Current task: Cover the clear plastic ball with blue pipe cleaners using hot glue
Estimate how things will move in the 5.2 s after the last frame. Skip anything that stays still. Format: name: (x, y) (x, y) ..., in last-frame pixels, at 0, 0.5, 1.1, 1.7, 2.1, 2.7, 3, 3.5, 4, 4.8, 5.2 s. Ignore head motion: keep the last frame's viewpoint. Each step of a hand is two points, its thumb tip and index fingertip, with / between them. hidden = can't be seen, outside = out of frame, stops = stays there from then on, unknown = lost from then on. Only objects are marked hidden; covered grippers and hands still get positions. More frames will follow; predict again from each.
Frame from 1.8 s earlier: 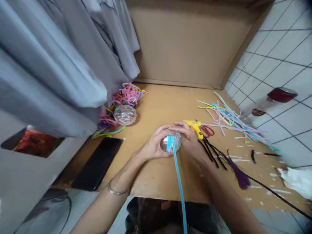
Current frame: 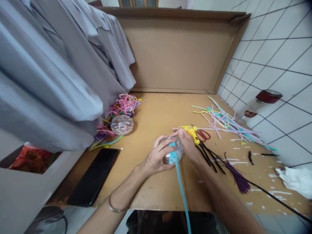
left hand: (176, 162)/(177, 150) (174, 163)/(174, 147) (174, 162)/(173, 145) stops
right hand: (181, 130)/(171, 138) (179, 131)/(170, 137) (175, 134)/(170, 140) (174, 135)/(166, 139) (177, 132)/(170, 137) (175, 135)/(171, 142) (177, 133)/(170, 139) (173, 136)/(169, 142) (176, 134)/(170, 140) stops

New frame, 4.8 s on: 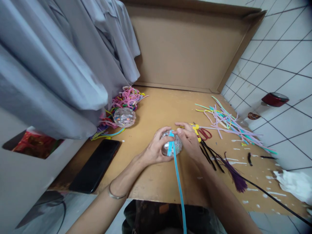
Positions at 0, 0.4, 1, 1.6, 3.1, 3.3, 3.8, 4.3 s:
clear faceted plastic ball: (171, 143) (172, 143) (171, 143) (170, 143) (181, 142) (176, 141) (174, 145) (172, 144)
blue pipe cleaners: (179, 181) (178, 181) (181, 183) (180, 183) (188, 184) (184, 181) (181, 185) (180, 182)
left hand: (174, 157)/(176, 141) (174, 157)/(176, 140) (174, 155)/(173, 136) (174, 155)/(174, 137) (177, 149)/(184, 153) (171, 150)/(180, 154) (171, 152)/(177, 156) (173, 155)/(176, 151)
right hand: (179, 130)/(172, 134) (179, 130)/(171, 134) (178, 130)/(169, 132) (178, 130)/(169, 131) (190, 120)/(178, 128) (181, 121)/(173, 128) (183, 127)/(172, 134) (181, 129)/(175, 134)

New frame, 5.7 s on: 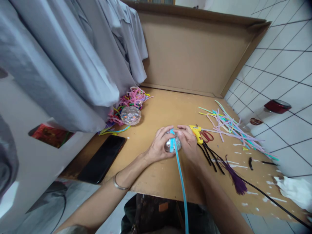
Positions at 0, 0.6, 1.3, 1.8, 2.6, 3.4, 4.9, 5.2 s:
blue pipe cleaners: (182, 180) (184, 179) (185, 177) (183, 177) (176, 171) (179, 174) (199, 154) (210, 146)
left hand: (176, 151)/(176, 138) (176, 151)/(175, 138) (176, 151)/(176, 136) (176, 150)/(176, 137) (176, 150)/(175, 136) (174, 150)/(176, 139) (175, 150)/(173, 132) (175, 150)/(173, 131)
right hand: (179, 132)/(171, 132) (180, 132)/(172, 133) (179, 132)/(171, 132) (177, 133)/(172, 133) (173, 138)/(173, 132) (179, 134)/(179, 129) (176, 137)/(172, 136) (176, 136)/(173, 137)

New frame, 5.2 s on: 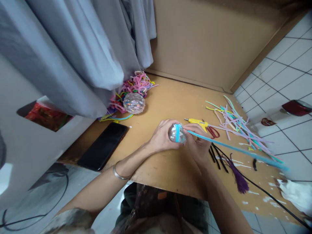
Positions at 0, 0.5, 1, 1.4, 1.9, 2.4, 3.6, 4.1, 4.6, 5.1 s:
blue pipe cleaners: (222, 144) (195, 154) (167, 112) (173, 114) (175, 115) (193, 128) (200, 132) (201, 134) (198, 134) (199, 134)
yellow hot glue gun: (201, 124) (201, 124) (199, 124) (198, 124) (206, 118) (203, 119) (201, 119) stops
left hand: (181, 145)/(180, 125) (180, 141)/(175, 122) (179, 134)/(172, 121) (180, 134)/(173, 121) (179, 135)/(172, 120) (179, 136)/(173, 121) stops
right hand: (185, 131)/(181, 131) (182, 130)/(179, 125) (202, 124)/(205, 129) (197, 126)/(206, 127) (204, 124)/(211, 119) (201, 124)/(206, 122) stops

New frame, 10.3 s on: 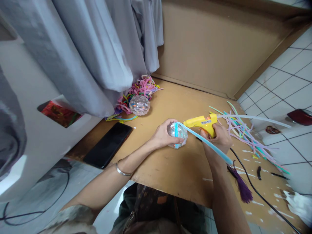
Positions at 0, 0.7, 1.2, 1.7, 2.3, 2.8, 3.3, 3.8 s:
blue pipe cleaners: (201, 138) (201, 142) (202, 142) (202, 142) (185, 144) (201, 137) (204, 143) (208, 149)
yellow hot glue gun: (203, 123) (204, 123) (203, 123) (203, 124) (209, 124) (206, 130) (213, 133) (213, 133)
right hand: (205, 130)/(207, 127) (203, 129)/(206, 127) (202, 130)/(206, 128) (201, 131)/(205, 134) (206, 127)/(212, 128) (205, 132)/(212, 134) (183, 131)/(181, 122) (186, 134)/(182, 133)

